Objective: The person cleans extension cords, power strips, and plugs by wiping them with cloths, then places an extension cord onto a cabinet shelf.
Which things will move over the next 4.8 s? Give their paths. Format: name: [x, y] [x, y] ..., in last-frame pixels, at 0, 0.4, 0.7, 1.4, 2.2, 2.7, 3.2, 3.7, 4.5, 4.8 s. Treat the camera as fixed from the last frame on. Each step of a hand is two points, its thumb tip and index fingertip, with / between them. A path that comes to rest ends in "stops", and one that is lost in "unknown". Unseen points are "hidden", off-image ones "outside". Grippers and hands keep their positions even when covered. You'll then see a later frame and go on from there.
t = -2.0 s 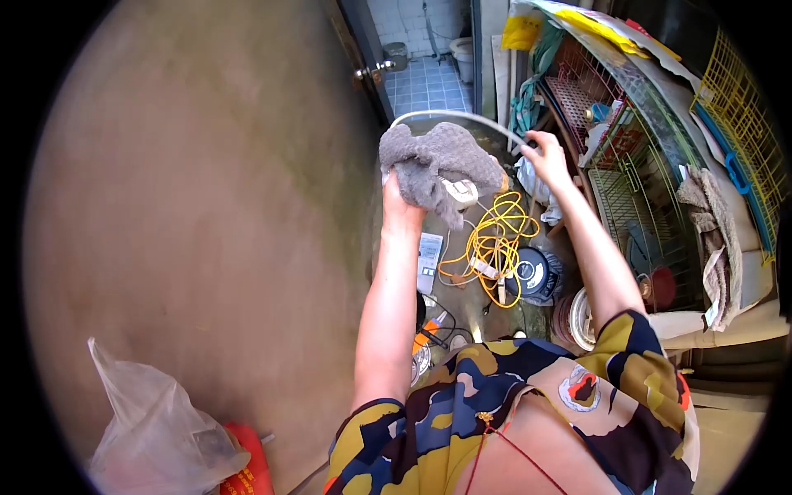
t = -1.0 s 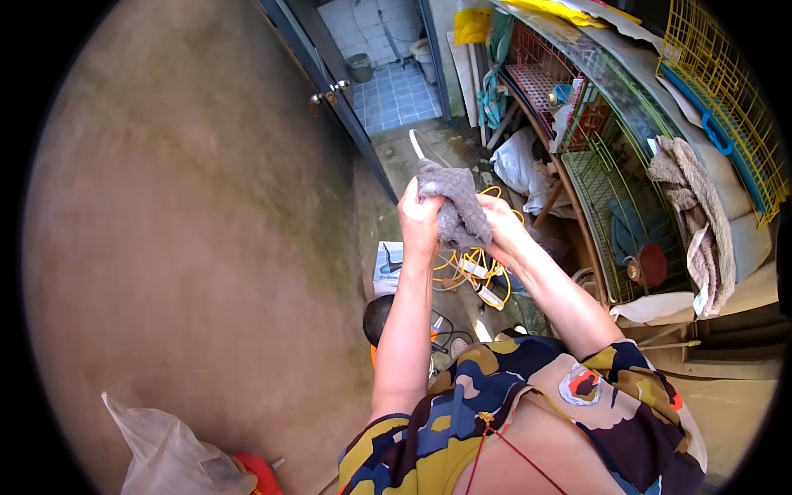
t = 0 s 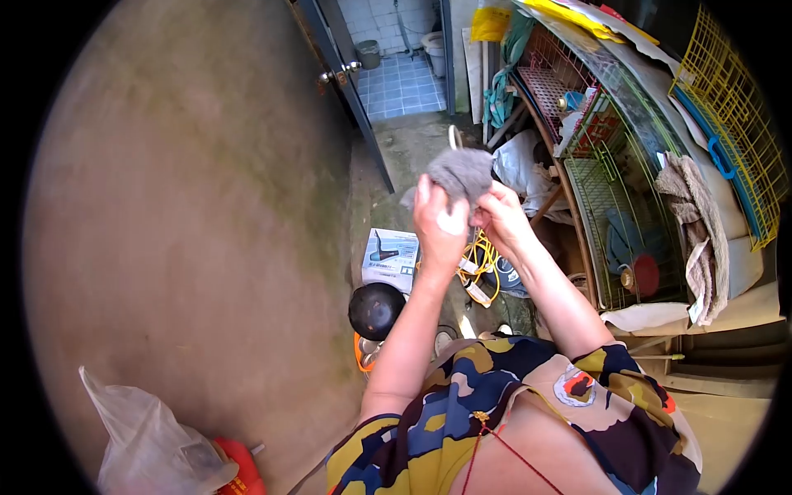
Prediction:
gray cleaning cloth: [459, 176] [447, 189] [457, 212] [448, 212] [463, 219] [450, 220] [453, 222] [441, 225] [492, 264] [519, 272]
white extension cord with plug: [454, 137] [463, 142] [454, 135] [435, 149] [459, 145] [448, 155] [442, 149] [429, 162] [494, 224] [524, 234]
left hand: [456, 200]/[450, 180] [444, 191]/[440, 176] [453, 204]/[443, 181] [457, 225]/[443, 189] [467, 232]/[457, 188] [448, 215]/[437, 192] [458, 230]/[439, 185] [447, 237]/[426, 185] [489, 225]/[491, 213] [507, 225]/[510, 218]
right hand: [473, 194]/[462, 184] [462, 206]/[458, 191] [472, 212]/[466, 189] [474, 215]/[462, 196] [477, 220]/[465, 204] [472, 224]/[463, 207] [473, 226]/[462, 210] [466, 219]/[455, 201] [509, 247]/[507, 220] [532, 255]/[532, 227]

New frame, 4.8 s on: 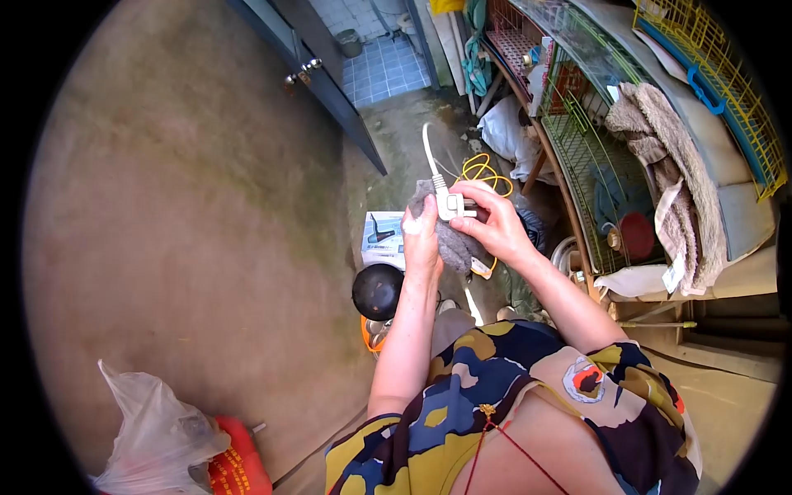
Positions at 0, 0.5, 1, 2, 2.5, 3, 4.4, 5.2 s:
gray cleaning cloth: [450, 241] [436, 229] [391, 208] [389, 166] [373, 158] [405, 98] [412, 94] [402, 138]
white extension cord with plug: [447, 202] [437, 184] [391, 168] [386, 130] [419, 107] [440, 84] [423, 135] [417, 110]
left hand: [428, 195]/[436, 186] [425, 180]/[430, 168] [375, 159]/[385, 152] [381, 154]/[378, 131] [361, 151]/[356, 135] [403, 109]/[391, 86] [408, 113]/[403, 97] [395, 110]/[396, 95]
right hand: [453, 223]/[452, 193] [436, 206]/[441, 170] [401, 181]/[388, 146] [394, 141]/[395, 123] [428, 119]/[427, 88] [453, 100]/[441, 90] [431, 114]/[424, 116] [420, 128]/[423, 105]

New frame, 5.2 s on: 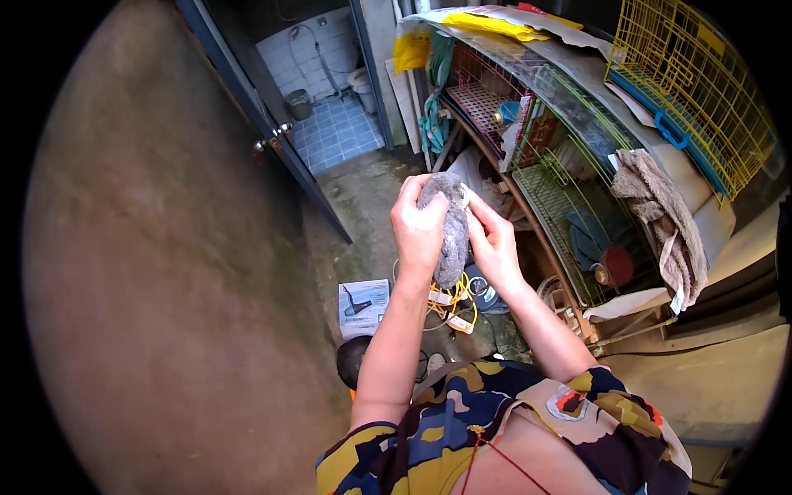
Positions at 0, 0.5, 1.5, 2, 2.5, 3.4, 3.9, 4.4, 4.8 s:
gray cleaning cloth: [450, 226] [439, 243] [434, 246] [427, 253] [412, 266] [449, 273] [452, 252] [455, 266] [441, 270]
white extension cord with plug: [462, 196] [458, 207] [453, 205] [448, 242] [465, 212] [472, 209] [464, 208] [456, 193] [447, 204]
left hand: [441, 196]/[440, 179] [439, 208]/[445, 185] [418, 206]/[417, 185] [435, 225]/[432, 213] [397, 234]/[386, 223] [429, 241]/[417, 233] [450, 229]/[441, 220] [436, 219]/[426, 191] [431, 227]/[431, 201]
right hand: [465, 215]/[463, 189] [462, 222]/[455, 200] [465, 222]/[462, 192] [459, 244]/[452, 228] [467, 234]/[469, 194] [489, 218]/[476, 194] [477, 217]/[472, 197] [468, 209]/[469, 178] [455, 220]/[455, 192]

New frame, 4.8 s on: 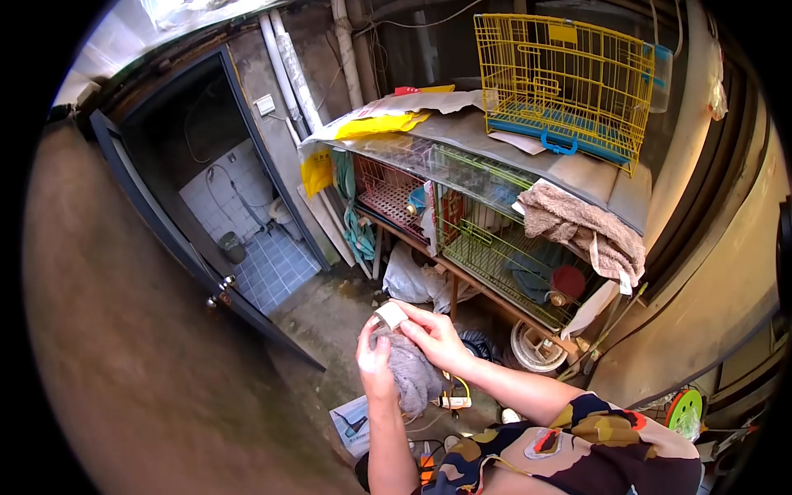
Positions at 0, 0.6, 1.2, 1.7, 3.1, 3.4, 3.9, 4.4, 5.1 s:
gray cleaning cloth: [410, 370] [443, 351] [492, 350] [443, 367] [437, 351] [434, 360] [410, 340] [439, 345] [431, 337]
white extension cord with plug: [391, 316] [447, 295] [488, 303] [444, 319] [453, 304] [441, 310] [438, 289] [415, 305] [422, 309]
left hand: [387, 338]/[378, 317] [428, 325]/[413, 306] [485, 319]/[479, 310] [432, 332]/[426, 320] [420, 314]/[409, 308] [433, 325]/[426, 313] [370, 310]/[369, 309] [422, 318]/[411, 302] [426, 327]/[416, 320]
right hand: [403, 326]/[394, 303] [463, 298]/[445, 283] [504, 297]/[476, 294] [459, 315]/[439, 304] [469, 300]/[446, 296] [456, 306]/[433, 302] [454, 292]/[436, 287] [432, 312]/[425, 285] [437, 311]/[426, 296]

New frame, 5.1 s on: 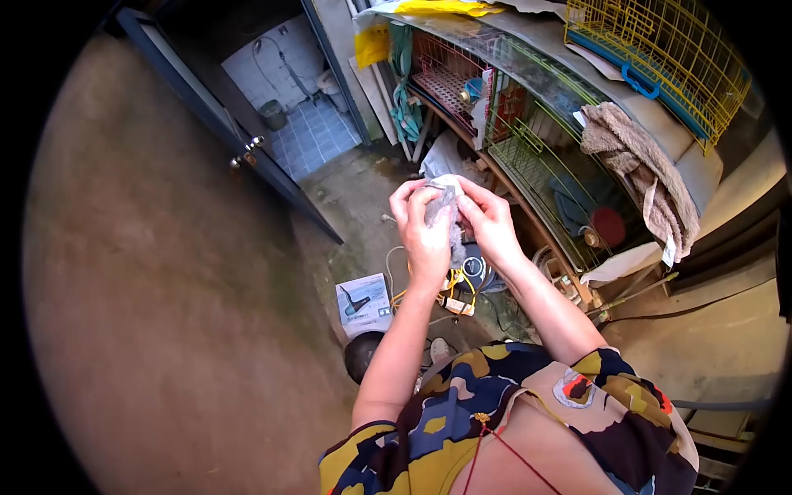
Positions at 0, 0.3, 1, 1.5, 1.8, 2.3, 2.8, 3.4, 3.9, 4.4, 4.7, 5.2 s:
gray cleaning cloth: [448, 220] [423, 229] [441, 195] [393, 244] [370, 268] [340, 301] [367, 301] [373, 269] [394, 170] [544, 81] [566, 81] [566, 81]
white extension cord with plug: [447, 188] [456, 159] [440, 168] [449, 225] [453, 253] [458, 291] [425, 226] [635, 243] [750, 233] [763, 196] [755, 202] [746, 186]
fluffy beige towel: [642, 173] [642, 173] [642, 173] [642, 173] [642, 173] [642, 173] [642, 173] [642, 173] [642, 173] [642, 173] [665, 207] [590, 72]
left hand: [446, 208]/[435, 196] [408, 202]/[399, 194] [438, 199]/[424, 185] unknown
right hand: [463, 194]/[455, 175] [471, 176]/[455, 158] [429, 87]/[412, 40] unknown

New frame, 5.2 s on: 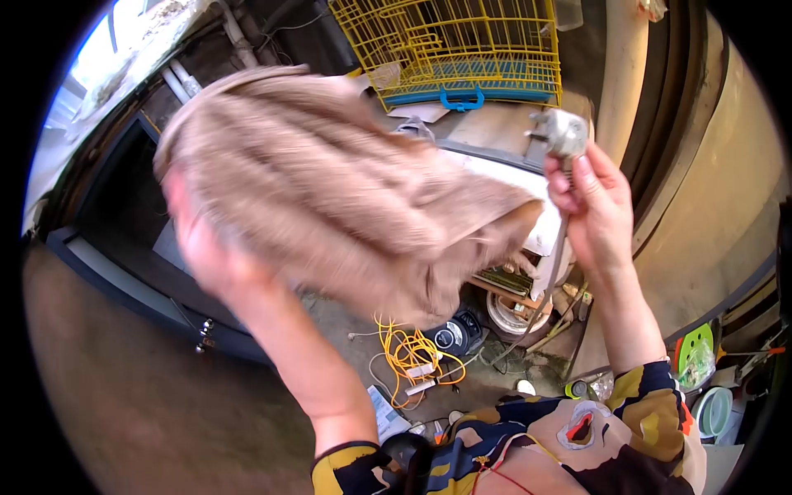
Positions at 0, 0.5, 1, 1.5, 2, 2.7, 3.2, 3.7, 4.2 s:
white extension cord with plug: [564, 136] [378, 400] [282, 312] [296, 339] [307, 320] [283, 368] [258, 364] [244, 352] [235, 333]
fluffy beige towel: [340, 192] [321, 315] [286, 354] [306, 351] [307, 350] [311, 355] [303, 372] [310, 350] [281, 344]
left hand: [182, 165]/[234, 111] [308, 311]/[280, 291] [219, 374]/[216, 344] [288, 352]/[268, 331] [280, 351]/[263, 336] [251, 357]/[264, 335] [236, 375]/[245, 355] [222, 365]/[235, 338] [215, 350]/[215, 328]
right hand: [579, 159]/[562, 129] [306, 343]/[288, 326] [300, 323]/[287, 298] [317, 347]/[300, 325] [322, 329]/[309, 308] [319, 397]/[290, 370] [323, 389]/[304, 359] [340, 360]/[336, 354] [347, 394]/[345, 402]

